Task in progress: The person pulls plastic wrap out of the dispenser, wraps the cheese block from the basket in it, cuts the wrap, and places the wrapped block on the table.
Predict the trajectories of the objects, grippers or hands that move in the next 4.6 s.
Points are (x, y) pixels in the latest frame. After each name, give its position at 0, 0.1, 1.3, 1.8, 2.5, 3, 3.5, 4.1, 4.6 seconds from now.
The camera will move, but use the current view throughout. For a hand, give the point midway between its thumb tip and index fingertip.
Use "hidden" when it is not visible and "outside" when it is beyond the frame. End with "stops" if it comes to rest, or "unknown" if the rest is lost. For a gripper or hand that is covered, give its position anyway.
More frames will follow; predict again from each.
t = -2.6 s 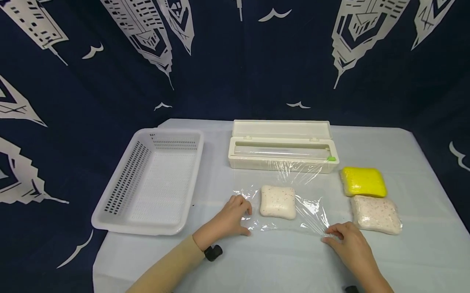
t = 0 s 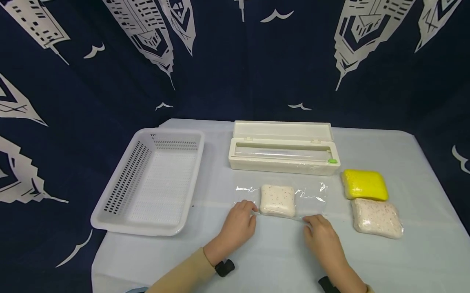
white speckled cheese block: (278, 200) (278, 200) (279, 192) (279, 177) (280, 173) (281, 174) (279, 192) (278, 201) (281, 205)
clear plastic wrap sheet: (281, 196) (281, 197) (280, 187) (280, 176) (281, 172) (282, 172) (282, 185) (281, 191) (281, 194)
left hand: (258, 214) (264, 215) (265, 199) (271, 176) (274, 165) (274, 173) (271, 196) (267, 213) (258, 203)
right hand: (313, 222) (306, 223) (300, 204) (298, 180) (300, 167) (300, 176) (299, 199) (297, 219) (307, 212)

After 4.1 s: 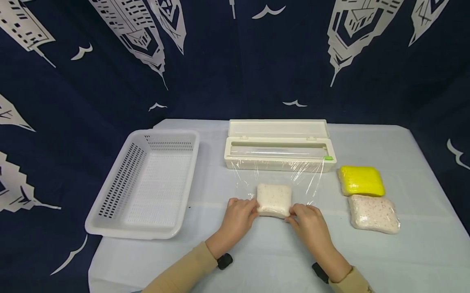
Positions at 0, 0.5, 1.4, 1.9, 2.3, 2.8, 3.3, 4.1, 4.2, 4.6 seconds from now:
left hand: (263, 212) (254, 202) (234, 160) (232, 162) (231, 163) (232, 165) (240, 157) (331, 157) stops
right hand: (294, 218) (304, 210) (336, 162) (337, 163) (336, 166) (336, 167) (338, 159) (327, 158) stops

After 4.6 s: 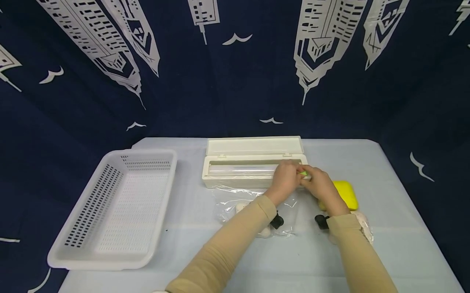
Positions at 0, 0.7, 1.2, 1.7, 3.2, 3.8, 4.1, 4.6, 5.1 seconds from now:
green cutter slider: (303, 173) (230, 174) (206, 174) stops
left hand: (306, 173) (236, 173) (210, 174) (211, 180) (218, 177) (213, 197) (224, 197) (230, 204) (219, 228)
right hand: (302, 173) (300, 173) (300, 173) (302, 172) (308, 180) (313, 211) (312, 220) (312, 222) (312, 234)

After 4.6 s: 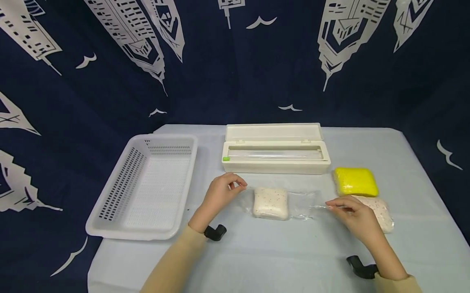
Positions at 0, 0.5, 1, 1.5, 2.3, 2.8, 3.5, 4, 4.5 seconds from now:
white speckled cheese block: (270, 203) (270, 203) (270, 203) (270, 203) (270, 203) (270, 204) (271, 203) (273, 193) (271, 206)
clear plastic wrap sheet: (276, 203) (277, 204) (277, 205) (277, 204) (277, 204) (275, 203) (275, 204) (275, 193) (273, 207)
left hand: (250, 188) (240, 211) (239, 212) (240, 211) (260, 193) (261, 194) (260, 195) (259, 184) (255, 197)
right hand: (332, 207) (332, 219) (329, 225) (326, 225) (299, 201) (292, 200) (295, 201) (299, 187) (295, 206)

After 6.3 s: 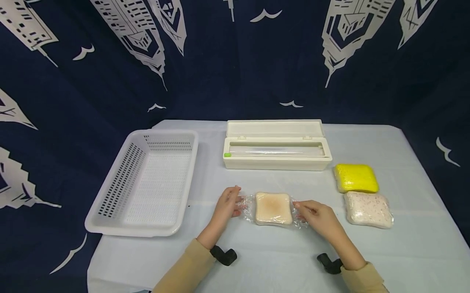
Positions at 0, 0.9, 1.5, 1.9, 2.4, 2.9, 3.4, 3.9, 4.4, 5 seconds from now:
left hand: (246, 191) (257, 198) (274, 209) (286, 222) (259, 194) (275, 204) (260, 196) (260, 199) (260, 199) (257, 194)
right hand: (301, 205) (303, 200) (300, 203) (299, 204) (300, 203) (301, 202) (296, 200) (274, 214) (281, 205) (298, 193)

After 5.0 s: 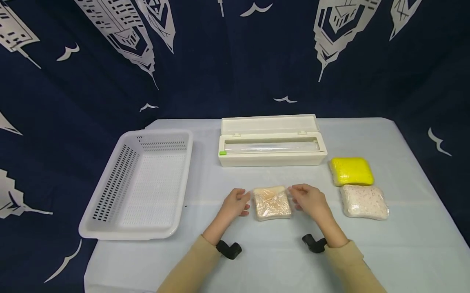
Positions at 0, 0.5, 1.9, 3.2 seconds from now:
left hand: (253, 192) (263, 194) (265, 214) unknown
right hand: (294, 189) (287, 194) (288, 211) unknown

